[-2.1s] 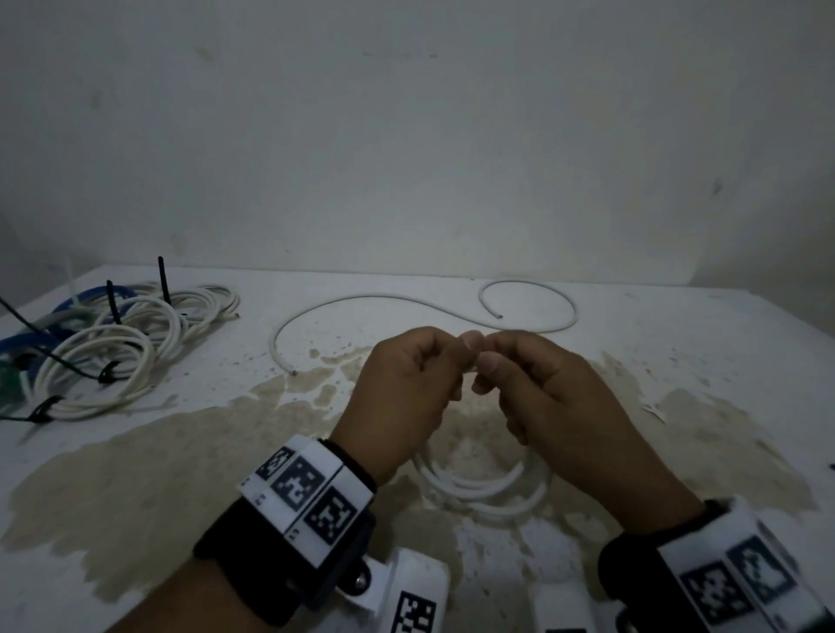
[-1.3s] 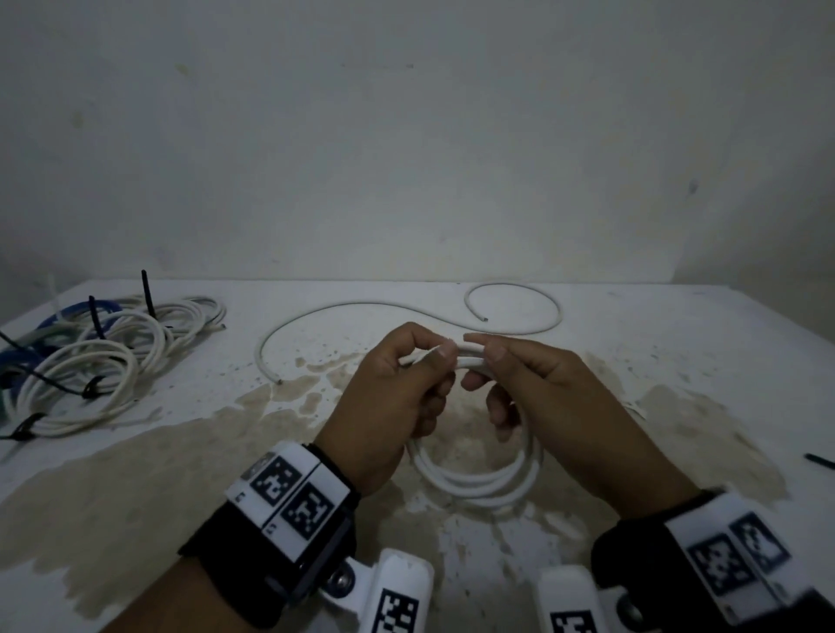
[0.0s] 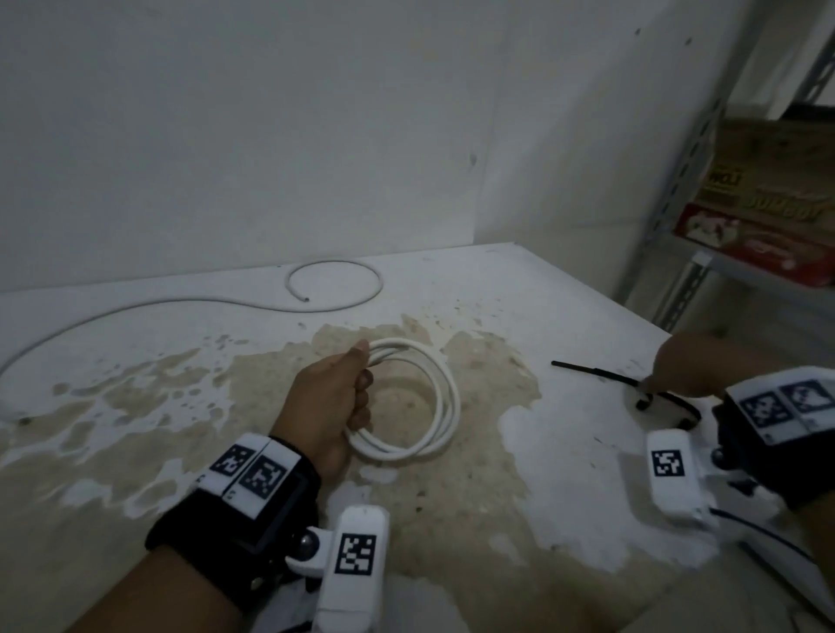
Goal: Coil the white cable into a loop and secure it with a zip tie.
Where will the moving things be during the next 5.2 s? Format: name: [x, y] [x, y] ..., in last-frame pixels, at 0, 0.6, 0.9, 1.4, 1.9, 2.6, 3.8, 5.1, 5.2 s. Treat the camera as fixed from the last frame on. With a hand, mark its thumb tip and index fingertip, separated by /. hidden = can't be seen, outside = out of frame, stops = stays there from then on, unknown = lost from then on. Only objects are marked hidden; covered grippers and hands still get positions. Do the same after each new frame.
white cable: [403, 399] [375, 379] [345, 366] [313, 358] [306, 390] [323, 384] [329, 395] [346, 399] [344, 395]
black zip tie: [613, 376] [579, 269] [357, 365] [262, 318] [249, 317] [297, 295] [299, 309] [312, 309] [308, 311]
left hand: [364, 342]/[370, 364] [325, 328]/[329, 351] [293, 321]/[297, 353] [294, 319]/[306, 316] [280, 318]/[295, 311] [304, 318]/[312, 294] [314, 321]/[337, 321] [331, 314]/[339, 312] [328, 317]/[337, 314]
right hand: [640, 376]/[665, 374] [596, 287]/[598, 294] [391, 373]/[393, 395] [305, 331]/[279, 341] [282, 312]/[266, 317] [325, 290]/[314, 271] [317, 309]/[318, 314] [330, 302]/[317, 307] [325, 306]/[313, 310]

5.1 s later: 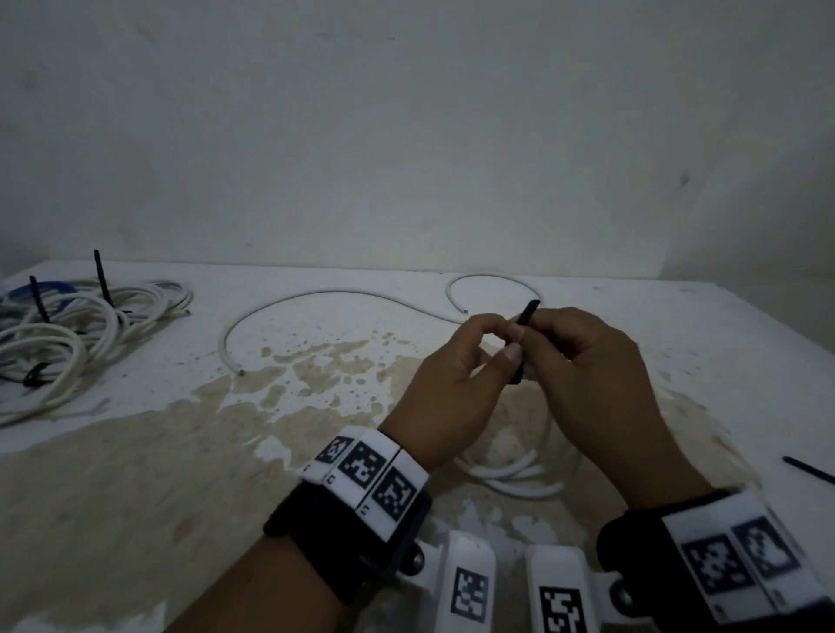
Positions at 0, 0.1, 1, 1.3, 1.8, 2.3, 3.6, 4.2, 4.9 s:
white cable: [517, 437] [515, 432] [502, 401] [505, 408] [502, 433] [511, 423] outside outside outside
black zip tie: [521, 337] [516, 338] [473, 302] [492, 317] [498, 332] [529, 319] outside outside outside
left hand: [518, 339]/[525, 338] [512, 342]/[522, 341] [472, 326]/[489, 335] [480, 325]/[491, 326] [494, 338]/[506, 335] [509, 344]/[518, 344] outside outside outside
right hand: [516, 326]/[502, 328] [511, 329]/[499, 331] [521, 325]/[503, 340] [521, 331]/[512, 369] [506, 338]/[496, 302] [532, 322]/[514, 317] [109, 334]/[92, 336] outside [1, 377]/[19, 402]

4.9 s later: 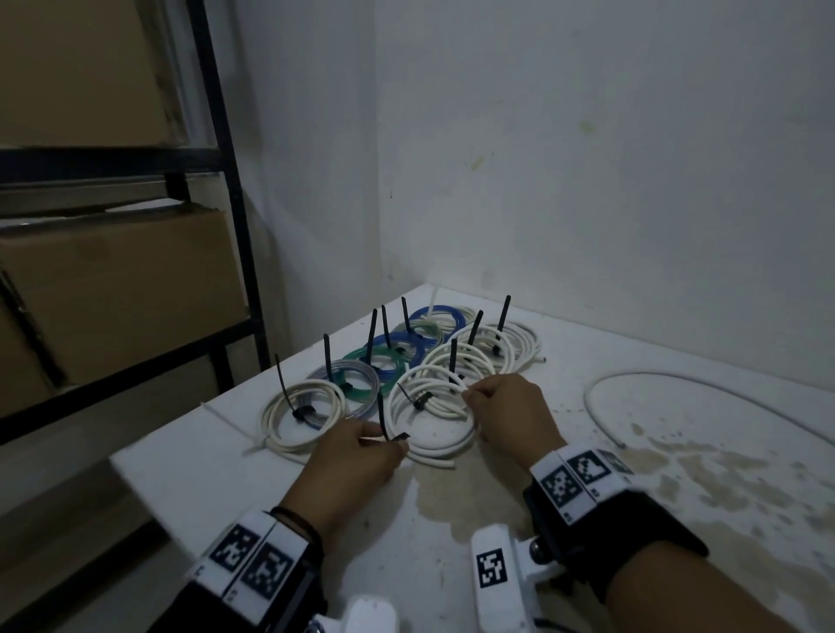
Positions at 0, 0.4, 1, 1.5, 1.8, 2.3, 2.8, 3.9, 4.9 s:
white cable: [711, 388] [711, 388] outside outside outside outside [828, 458] [706, 387] [823, 367]
left hand: [407, 435]/[399, 443] [456, 364]/[457, 366] [593, 425]/[599, 406] [713, 279]/[758, 305] [575, 208]/[608, 207] [697, 346]/[751, 371] [649, 317]/[718, 343] [635, 224]/[649, 258] [763, 308]/[834, 362]
right hand: [467, 385]/[467, 407] [580, 402]/[593, 436] [644, 426]/[641, 440] [777, 410]/[696, 420] [763, 557]/[814, 609] outside [765, 456]/[794, 507] outside [808, 370]/[746, 354]

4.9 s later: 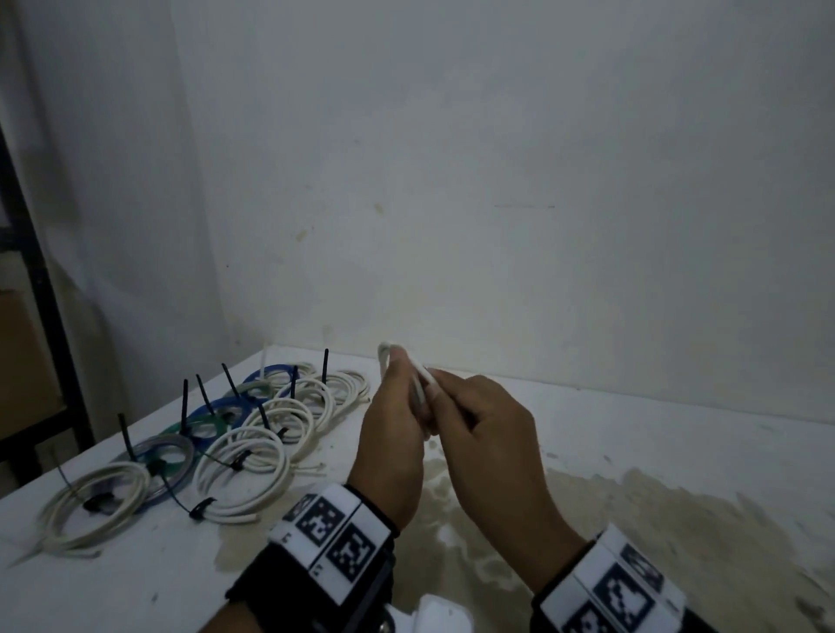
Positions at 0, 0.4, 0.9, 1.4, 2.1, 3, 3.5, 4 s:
white cable: [415, 378] [411, 368] [434, 379] [535, 332] [662, 360] [621, 460] [626, 501] [614, 507]
left hand: [409, 344]/[459, 372] [429, 351]/[450, 376] [465, 355]/[492, 369] [535, 408]/[549, 465] [537, 400]/[546, 387] [551, 384]/[581, 388] [611, 430]/[635, 437] [598, 446]/[611, 458]
right hand: [431, 380]/[408, 376] [447, 395]/[429, 368] [473, 372]/[441, 365] [581, 287]/[555, 306] [728, 361]/[700, 359] [677, 426]/[649, 424] [638, 448]/[605, 450] [662, 465]/[650, 459]

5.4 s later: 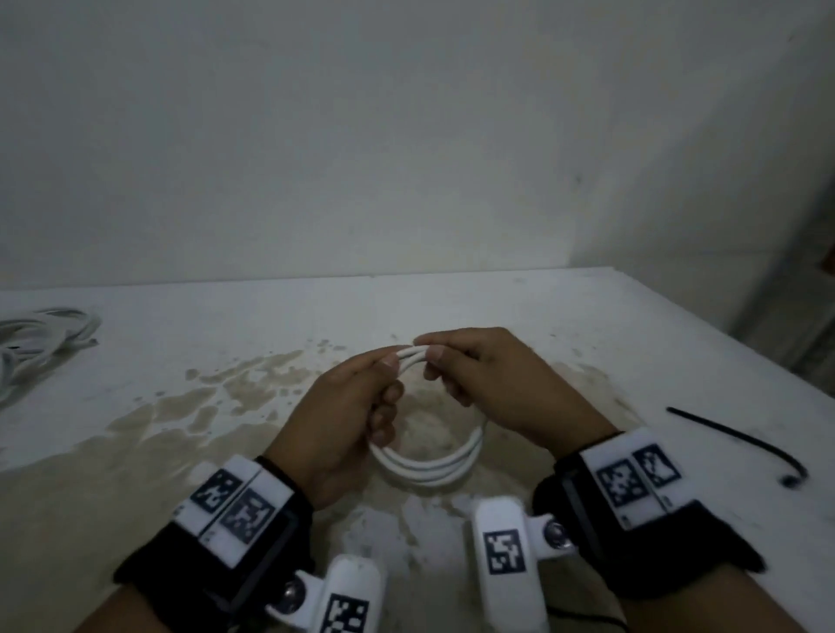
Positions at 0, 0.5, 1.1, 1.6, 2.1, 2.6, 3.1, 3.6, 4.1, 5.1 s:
white cable: [425, 420] [433, 432] [412, 428] [367, 397] [342, 401] [347, 421] [352, 435] [359, 440] [359, 445] [367, 453]
black zip tie: [746, 437] [718, 418] [694, 402] [368, 407] [297, 342] [285, 357] [307, 366] [321, 352] [320, 359] [326, 373]
left hand: [392, 357]/[420, 351] [395, 372]/[420, 380] [377, 369]/[383, 400] [320, 341]/[335, 369] [322, 345]/[340, 341] [326, 350]/[337, 346] [334, 350]/[346, 325] [343, 352]/[370, 345] [347, 364]/[359, 398] [364, 365]/[378, 409]
right hand: [430, 342]/[410, 345] [508, 340]/[503, 350] [717, 408]/[716, 410] [405, 425]/[417, 461] [342, 368]/[316, 386] [337, 371]/[325, 372] [362, 346]/[355, 308] [370, 333]/[359, 306] [369, 342]/[350, 330] [363, 357]/[376, 371]

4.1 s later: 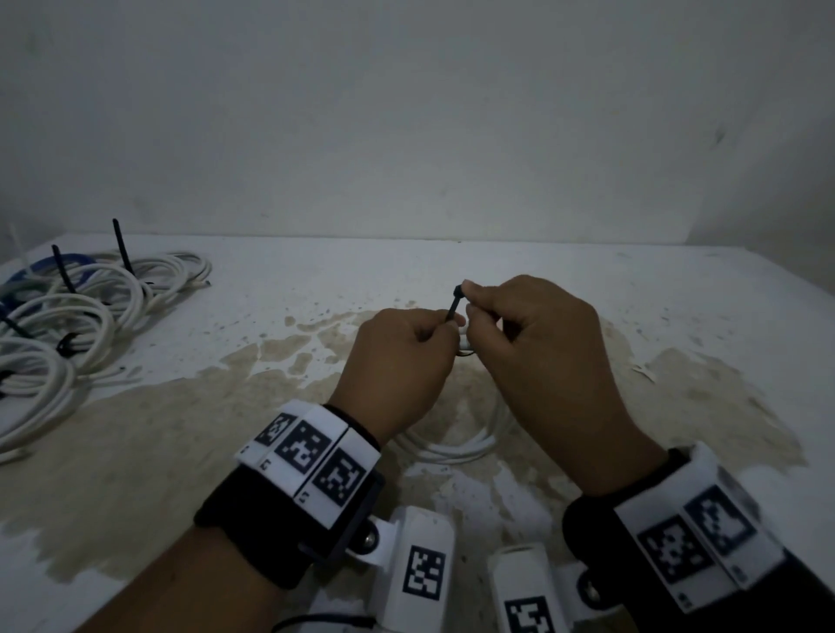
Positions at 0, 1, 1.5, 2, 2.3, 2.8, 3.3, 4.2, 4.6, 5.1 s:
white cable: [455, 407] [468, 416] [479, 402] [486, 397] [478, 385] [485, 395] [486, 405] [479, 412] [437, 327] [404, 360]
black zip tie: [458, 303] [480, 318] [490, 318] [494, 323] [491, 319] [497, 286] [484, 317] [499, 292] [358, 258] [318, 322]
left hand: [447, 324]/[459, 360] [468, 325]/[487, 371] [470, 300]/[489, 299] [493, 319]/[500, 303] [492, 321]/[514, 305] [484, 319]/[507, 302] [468, 321]/[470, 340] [491, 333]/[492, 328] [376, 274]/[394, 259] [320, 324]/[348, 322]
right hand: [477, 301]/[456, 287] [469, 316]/[482, 332] [488, 288]/[479, 314] [483, 295]/[474, 287] [485, 294]/[485, 293] [490, 289]/[487, 279] [497, 308]/[489, 320] [501, 302]/[494, 318] [453, 319]/[452, 331] [441, 338]/[427, 359]

